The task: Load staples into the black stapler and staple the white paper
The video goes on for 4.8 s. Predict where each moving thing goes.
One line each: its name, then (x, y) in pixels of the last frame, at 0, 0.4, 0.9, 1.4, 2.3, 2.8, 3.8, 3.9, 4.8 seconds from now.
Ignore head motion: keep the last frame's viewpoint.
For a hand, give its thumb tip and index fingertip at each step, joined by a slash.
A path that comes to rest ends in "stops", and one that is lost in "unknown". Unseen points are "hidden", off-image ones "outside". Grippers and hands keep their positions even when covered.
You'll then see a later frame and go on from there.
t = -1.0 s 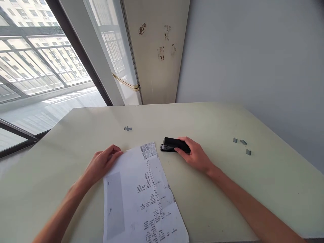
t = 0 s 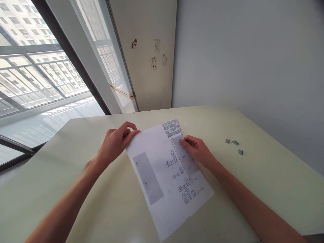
black stapler: (161, 163) (161, 163) (158, 161) (140, 151) (141, 152) (141, 152) (143, 154) stops
white printed paper: (169, 173) (192, 153) (193, 153) (196, 153) (199, 156) stops
left hand: (136, 131)/(133, 134) (150, 148)/(153, 147) (156, 164)/(158, 156) (140, 152)/(140, 146) (138, 155)/(137, 155) (134, 158)/(130, 160) (132, 159)/(132, 158) (132, 159)/(132, 158) (106, 145)/(118, 146)
right hand: (181, 140)/(179, 146) (192, 136)/(192, 129) (187, 143)/(188, 134) (184, 143)/(185, 135) (180, 145)/(178, 138) (175, 150)/(174, 136) (153, 162)/(151, 145) (153, 163)/(151, 145) (142, 154)/(145, 153)

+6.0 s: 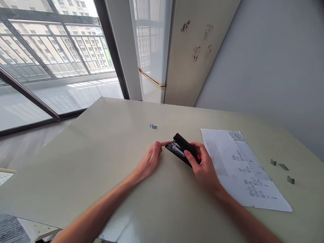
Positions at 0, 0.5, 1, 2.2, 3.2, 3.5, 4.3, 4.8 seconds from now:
black stapler: (184, 150) (168, 139) (153, 131) (153, 131) (143, 135) (136, 128) stops
strip of staples: (154, 127) (154, 127) (154, 127) (154, 127) (154, 127) (154, 127) (171, 131) (183, 134)
strip of staples: hidden (162, 156) (162, 153) (265, 153) stops
left hand: (158, 140)/(169, 144) (161, 142)/(165, 155) (155, 140)/(171, 147) (176, 147)/(178, 155) (148, 137)/(144, 131) (139, 131)/(135, 124) (170, 128)/(168, 127) (185, 137)/(182, 132)
right hand: (186, 151)/(188, 146) (169, 142)/(171, 136) (163, 147)/(161, 142) (259, 153)/(258, 148) (234, 166)/(226, 157) stops

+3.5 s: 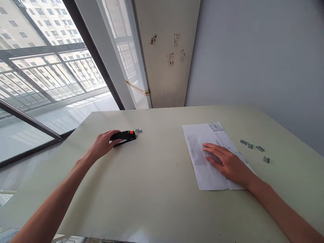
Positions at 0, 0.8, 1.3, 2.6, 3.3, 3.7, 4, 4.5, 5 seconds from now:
strip of staples: (140, 131) (154, 134) (164, 136) stops
strip of staples: (137, 130) hidden hidden (156, 131) (159, 133) (160, 136) (156, 137) stops
left hand: (122, 139)/(121, 134) (152, 132)/(152, 131) (165, 138)/(164, 133) (157, 131)/(157, 131) (158, 132)/(157, 130) (161, 136)/(162, 133) (156, 137)/(157, 131) (123, 136)/(120, 131) (123, 135)/(120, 131)
right hand: (209, 158)/(202, 151) (209, 157)/(202, 151) (209, 156)/(203, 151) (210, 152)/(203, 149) stops

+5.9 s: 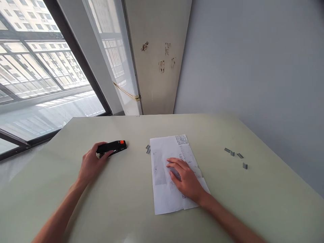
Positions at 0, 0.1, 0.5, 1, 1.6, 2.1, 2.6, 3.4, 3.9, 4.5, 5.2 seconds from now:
black stapler: (111, 148) (112, 147) (118, 139) (132, 136) (139, 136) (139, 136) (139, 136) (139, 136) (139, 136) (151, 137) (192, 171)
white printed paper: (177, 171) (171, 175) (147, 188) (135, 189) (135, 185) stops
strip of staples: (148, 151) (148, 151) (148, 151) (148, 151) (148, 151) (148, 151) (148, 151) (111, 162) (116, 175) (107, 180) (116, 173)
left hand: (112, 150)/(106, 145) (112, 149)/(106, 144) (119, 140)/(114, 136) (131, 137)/(128, 133) (119, 152)/(115, 139) (119, 162)/(114, 147) (108, 153)/(107, 154) (108, 167)/(106, 169) (113, 180)/(112, 179) (106, 182)/(107, 182) (111, 178)/(109, 177)
right hand: (173, 172)/(166, 169) (167, 175)/(160, 172) (145, 189)/(136, 185) (140, 188)/(132, 181) (175, 162)/(172, 165) (175, 162)/(172, 166) (175, 163)/(172, 167) (174, 164)/(172, 168) (165, 157)/(161, 157) (150, 139)/(150, 136) (205, 167)/(196, 161)

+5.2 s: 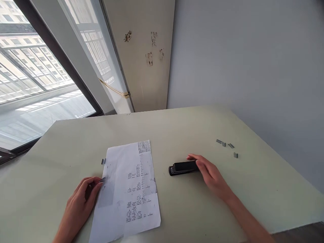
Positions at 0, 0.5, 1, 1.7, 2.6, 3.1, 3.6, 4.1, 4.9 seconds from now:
strip of staples: (104, 179) (104, 179) (120, 182) (130, 177) (130, 177) (131, 176) (155, 167) (162, 168) (165, 169)
left hand: (101, 184)/(99, 183) (101, 184)/(100, 182) (117, 188)/(117, 182) (177, 171)/(172, 169) (138, 178)/(136, 169) (131, 179)/(131, 177) (155, 169)/(160, 167) (163, 170)/(163, 168) (161, 173)/(162, 170)
right hand: (196, 163)/(188, 157) (201, 160)/(193, 156) (203, 160)/(194, 156) (192, 170)/(191, 159) (192, 172)/(191, 163) stops

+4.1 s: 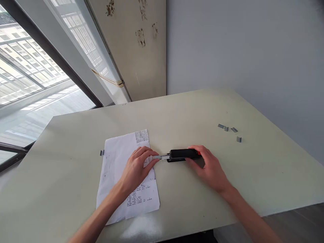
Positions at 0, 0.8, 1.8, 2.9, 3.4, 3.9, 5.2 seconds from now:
black stapler: (184, 155) (185, 155) (187, 174) (187, 166) (181, 160) (177, 155) (173, 157)
white printed paper: (128, 174) (128, 174) (128, 174) (129, 179) (141, 193) (139, 193) (142, 200)
left hand: (158, 158)/(158, 157) (157, 162)/(158, 159) (175, 177)/(168, 174) (137, 137)/(134, 140) (149, 144)/(145, 148) (155, 175)/(158, 164) (159, 184)/(165, 168)
right hand: (188, 158)/(188, 151) (189, 158)/(188, 151) (184, 178)/(185, 171) (185, 170)/(186, 164) (177, 163)/(180, 156) (175, 148)/(175, 146) (166, 145)/(164, 142)

